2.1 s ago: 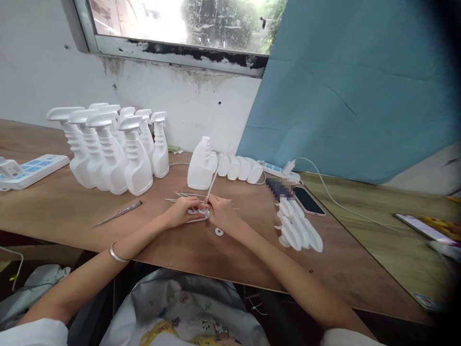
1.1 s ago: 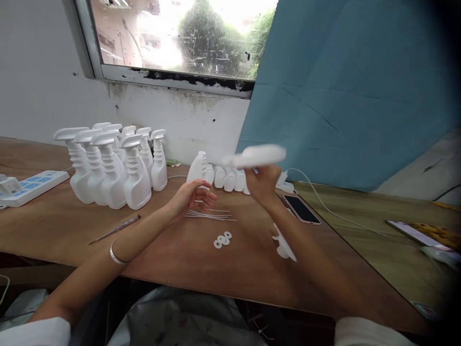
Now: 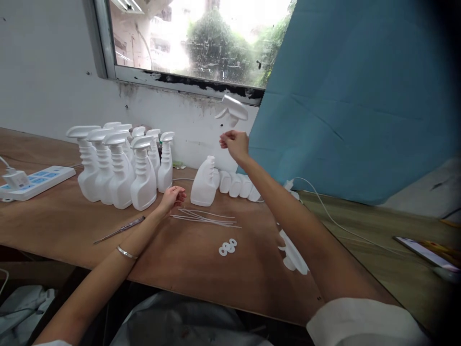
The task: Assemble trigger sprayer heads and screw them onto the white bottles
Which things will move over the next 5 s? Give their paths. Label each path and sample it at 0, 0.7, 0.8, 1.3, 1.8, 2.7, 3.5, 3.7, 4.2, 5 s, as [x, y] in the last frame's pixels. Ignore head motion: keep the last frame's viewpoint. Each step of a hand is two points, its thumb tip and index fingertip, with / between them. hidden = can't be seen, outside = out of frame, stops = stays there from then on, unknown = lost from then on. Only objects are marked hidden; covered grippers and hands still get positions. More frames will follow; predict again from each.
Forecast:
white trigger sprayer head with dip tube: [233, 111] [220, 138] [217, 139] [223, 146] [226, 146] [239, 160] stops
white plastic bottle: [205, 185] [205, 185] [205, 185] [208, 184] [214, 181] [213, 214] [207, 222] [213, 218] [219, 209] [218, 193]
left hand: [184, 190]/[183, 191] [185, 191]/[184, 193] [185, 191]/[184, 193] [197, 196]/[188, 185] [211, 200]/[201, 181] [187, 209]/[209, 214] [185, 204]/[208, 234] [187, 207]/[215, 224] [197, 216]/[210, 207] [206, 214]/[201, 187]
right hand: [221, 135]/[221, 138] [212, 151]/[213, 156] [209, 153]/[212, 156] [215, 144]/[216, 152] [222, 148]/[218, 153] [244, 165]/[224, 168] [243, 173]/[225, 173] [237, 169]/[225, 169] [237, 170]/[231, 169] [233, 173]/[228, 168]

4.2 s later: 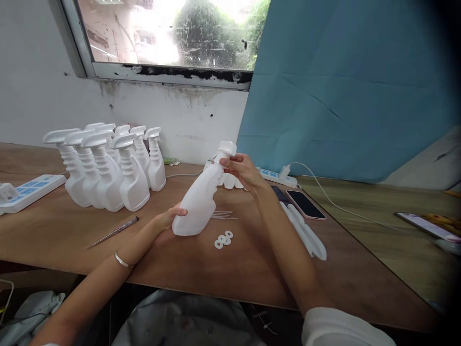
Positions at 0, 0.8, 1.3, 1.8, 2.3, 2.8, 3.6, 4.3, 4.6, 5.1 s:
white trigger sprayer head with dip tube: [227, 150] [224, 150] [228, 156] [226, 154] [224, 149] [213, 143] [221, 153] [224, 151] [227, 148] [227, 156]
white plastic bottle: [197, 204] [197, 187] [190, 219] [198, 209] [200, 189] [197, 202] [199, 193] [190, 183] [199, 192] [196, 217]
left hand: [187, 213]/[201, 202] [197, 209]/[190, 182] [176, 207]/[204, 212] [189, 214]/[203, 207] [202, 209]/[190, 183] [186, 206]/[201, 202] [202, 210]/[196, 190] [191, 201]/[177, 176] [193, 210]/[196, 191] unknown
right hand: [221, 161]/[217, 160] [218, 164]/[214, 160] [229, 171]/[216, 167] [221, 168]/[216, 166] [212, 160]/[214, 159] [224, 157]/[213, 151] [214, 160]/[217, 155] [226, 150]/[216, 155] [229, 152]/[218, 153] [237, 155]/[214, 159]

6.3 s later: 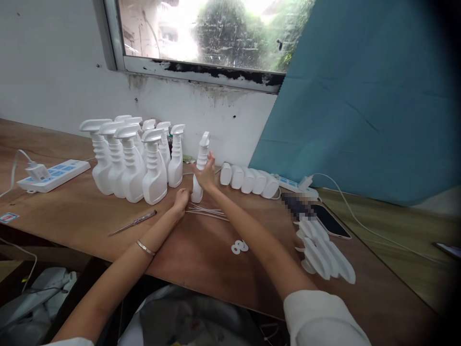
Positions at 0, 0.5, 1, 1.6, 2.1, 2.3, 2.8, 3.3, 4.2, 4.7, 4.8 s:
white trigger sprayer head with dip tube: [205, 141] [192, 132] stops
white plastic bottle: [198, 181] [188, 171] stops
white trigger sprayer head: [305, 220] [305, 220] [305, 220] [283, 210] [265, 202] [244, 207] [233, 224] [232, 227] [226, 226] [227, 232] [228, 231]
white ring gasket: [236, 250] [236, 250] [236, 250] [236, 249] [228, 240] [227, 239] [227, 220] [226, 223] hidden hidden hidden
right hand: [194, 163]/[209, 151] [186, 160]/[196, 157] [202, 174]/[210, 165] [304, 218]/[303, 215] [271, 207]/[272, 202] [250, 211]/[257, 210] [241, 232]/[233, 221] [237, 234]/[230, 223] [227, 235]/[228, 226] [221, 238]/[224, 228] [223, 237]/[225, 228]

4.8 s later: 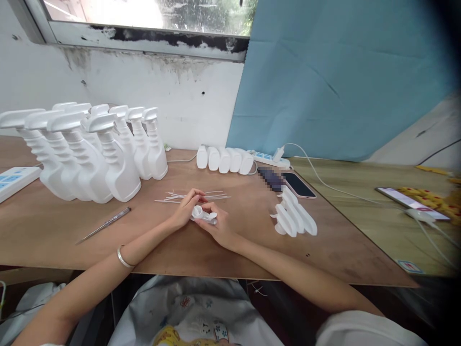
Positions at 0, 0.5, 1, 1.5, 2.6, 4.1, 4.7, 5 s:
white trigger sprayer head: [204, 214] [206, 212] [201, 217] [202, 215] [201, 217] [199, 219] [193, 228] [201, 212]
left hand: [200, 196]/[204, 197] [203, 198]/[205, 198] [199, 194]/[203, 196] [201, 195]/[203, 197] [201, 195]/[205, 199] [193, 198]/[201, 197] [192, 202]/[200, 197] [202, 199]/[205, 198]
right hand: [199, 221]/[201, 212] [201, 216]/[202, 208] [197, 224]/[196, 213] [199, 220]/[198, 210] [199, 220]/[198, 210] [196, 222]/[195, 212] [193, 232]/[191, 220] [199, 219]/[201, 208]

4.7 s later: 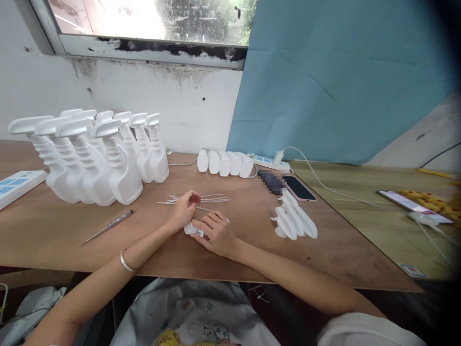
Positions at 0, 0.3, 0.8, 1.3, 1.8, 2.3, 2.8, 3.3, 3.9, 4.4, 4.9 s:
white trigger sprayer head: [193, 230] [201, 214] [208, 208] [203, 209] [205, 210] [207, 207] [207, 207] [209, 209] [209, 206] [195, 193] [199, 195]
left hand: [193, 205]/[200, 200] [202, 202]/[205, 201] [209, 215]/[209, 204] [206, 217]/[206, 209] [202, 214]/[203, 209] [201, 211]/[205, 208] [201, 212]/[206, 210] [204, 212]/[208, 206] [202, 209]/[206, 205] [192, 199]/[193, 192] [195, 201]/[195, 195]
right hand: [193, 234]/[192, 223] [199, 221]/[202, 211] [209, 212]/[210, 205] [208, 214]/[207, 210] [206, 216]/[206, 207] [212, 212]/[207, 210] [211, 213]/[207, 210] [211, 213]/[211, 203] [207, 215]/[211, 199] [219, 202]/[216, 200] [224, 197]/[221, 199]

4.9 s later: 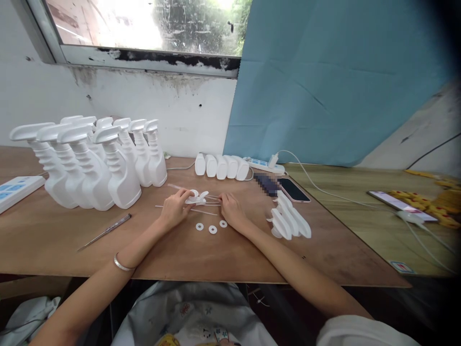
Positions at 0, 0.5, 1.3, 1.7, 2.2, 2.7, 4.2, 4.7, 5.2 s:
white trigger sprayer head: [197, 198] [201, 204] [203, 208] [205, 210] [203, 213] [200, 217] [189, 192] [184, 192] [185, 194]
thin white dip tube: [210, 199] [234, 188] [236, 189] [239, 182] [221, 173] [205, 182] [180, 147] [188, 151] [195, 166]
white plastic bottle: [200, 164] [200, 164] [200, 164] [200, 164] [200, 164] [200, 164] [196, 158] [223, 118] [308, 10]
left hand: [194, 204]/[193, 197] [199, 208]/[199, 201] [202, 212]/[201, 207] [201, 214]/[204, 207] [202, 217]/[203, 209] [203, 223]/[201, 213] [192, 198]/[188, 186] [186, 198]/[184, 186] [185, 201]/[186, 189]
right hand: [221, 199]/[219, 202] [223, 195]/[223, 197] [220, 199]/[223, 200] [215, 203]/[218, 201] [207, 203]/[207, 203] [202, 205]/[202, 206] [192, 170]/[187, 164] [233, 114]/[241, 98] outside

